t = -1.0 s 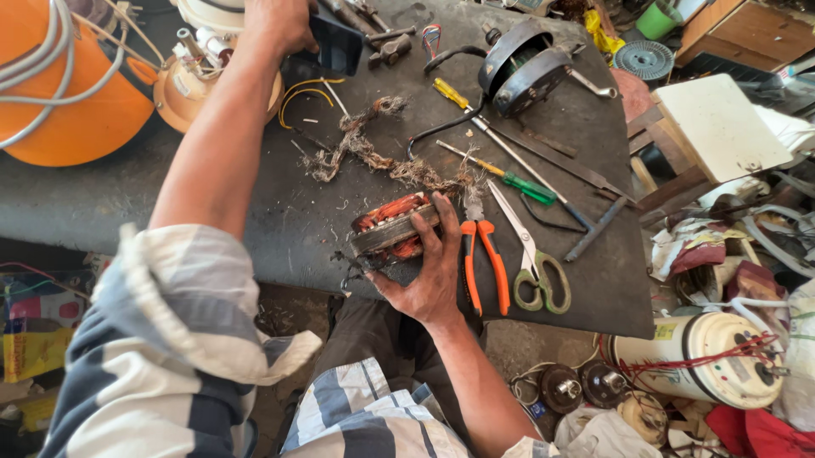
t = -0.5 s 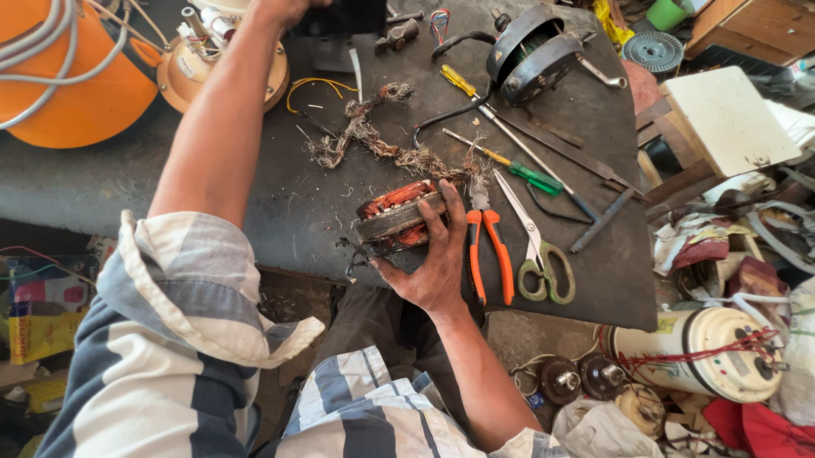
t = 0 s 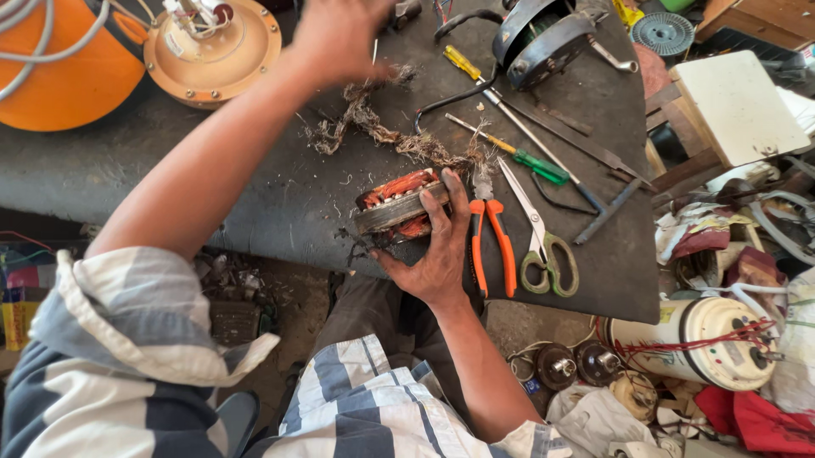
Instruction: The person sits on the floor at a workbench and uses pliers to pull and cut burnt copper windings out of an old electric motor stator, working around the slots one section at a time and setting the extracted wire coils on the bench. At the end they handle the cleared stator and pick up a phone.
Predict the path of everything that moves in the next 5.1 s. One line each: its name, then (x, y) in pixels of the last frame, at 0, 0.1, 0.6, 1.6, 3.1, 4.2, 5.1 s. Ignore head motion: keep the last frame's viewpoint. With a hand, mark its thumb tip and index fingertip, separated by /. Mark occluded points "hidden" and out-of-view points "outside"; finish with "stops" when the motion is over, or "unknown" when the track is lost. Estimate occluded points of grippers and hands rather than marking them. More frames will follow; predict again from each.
motor stator with copper windings: (399, 207) (398, 207) (399, 205) (406, 187) (372, 182) (382, 184) (381, 186)
black smartphone: hidden (345, 12) (345, 12) hidden hidden outside outside
long tangle of burnt wire: (368, 121) (368, 121) (413, 123) (448, 84) stops
small clump of burnt wire: (474, 155) (474, 155) (449, 147) (473, 133) stops
left hand: (395, 102)/(399, 11) (395, 132)/(409, 32) (389, 123)/(432, 67) (441, 194)/(464, 122) (373, 210)/(360, 127) (323, 3)/outside (332, 0)/outside
right hand: (371, 248)/(425, 194) (371, 247)/(426, 193) (369, 245)/(426, 189) (384, 224)/(452, 162) (395, 196)/(428, 151) (412, 196)/(434, 155) (408, 201)/(433, 158)

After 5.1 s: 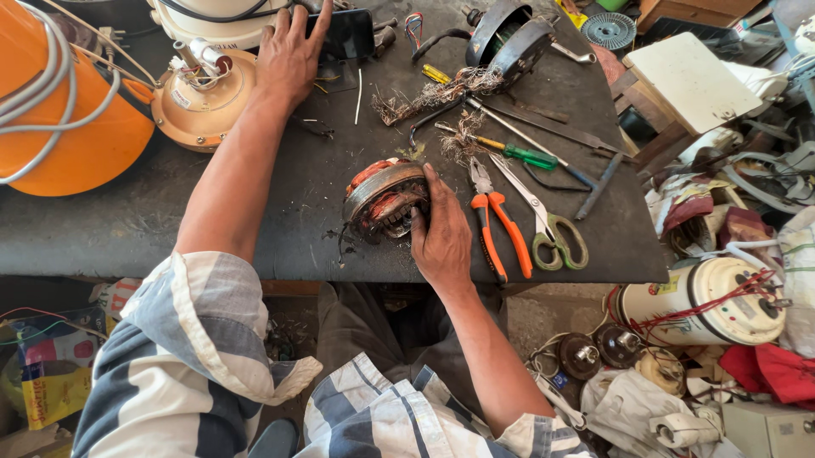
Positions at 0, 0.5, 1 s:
motor stator with copper windings: (386, 198) (386, 197) (395, 181)
black smartphone: (339, 34) (315, 47) (286, 63)
right hand: (413, 209)/(431, 164) (416, 207)/(434, 161) (423, 193)/(445, 146)

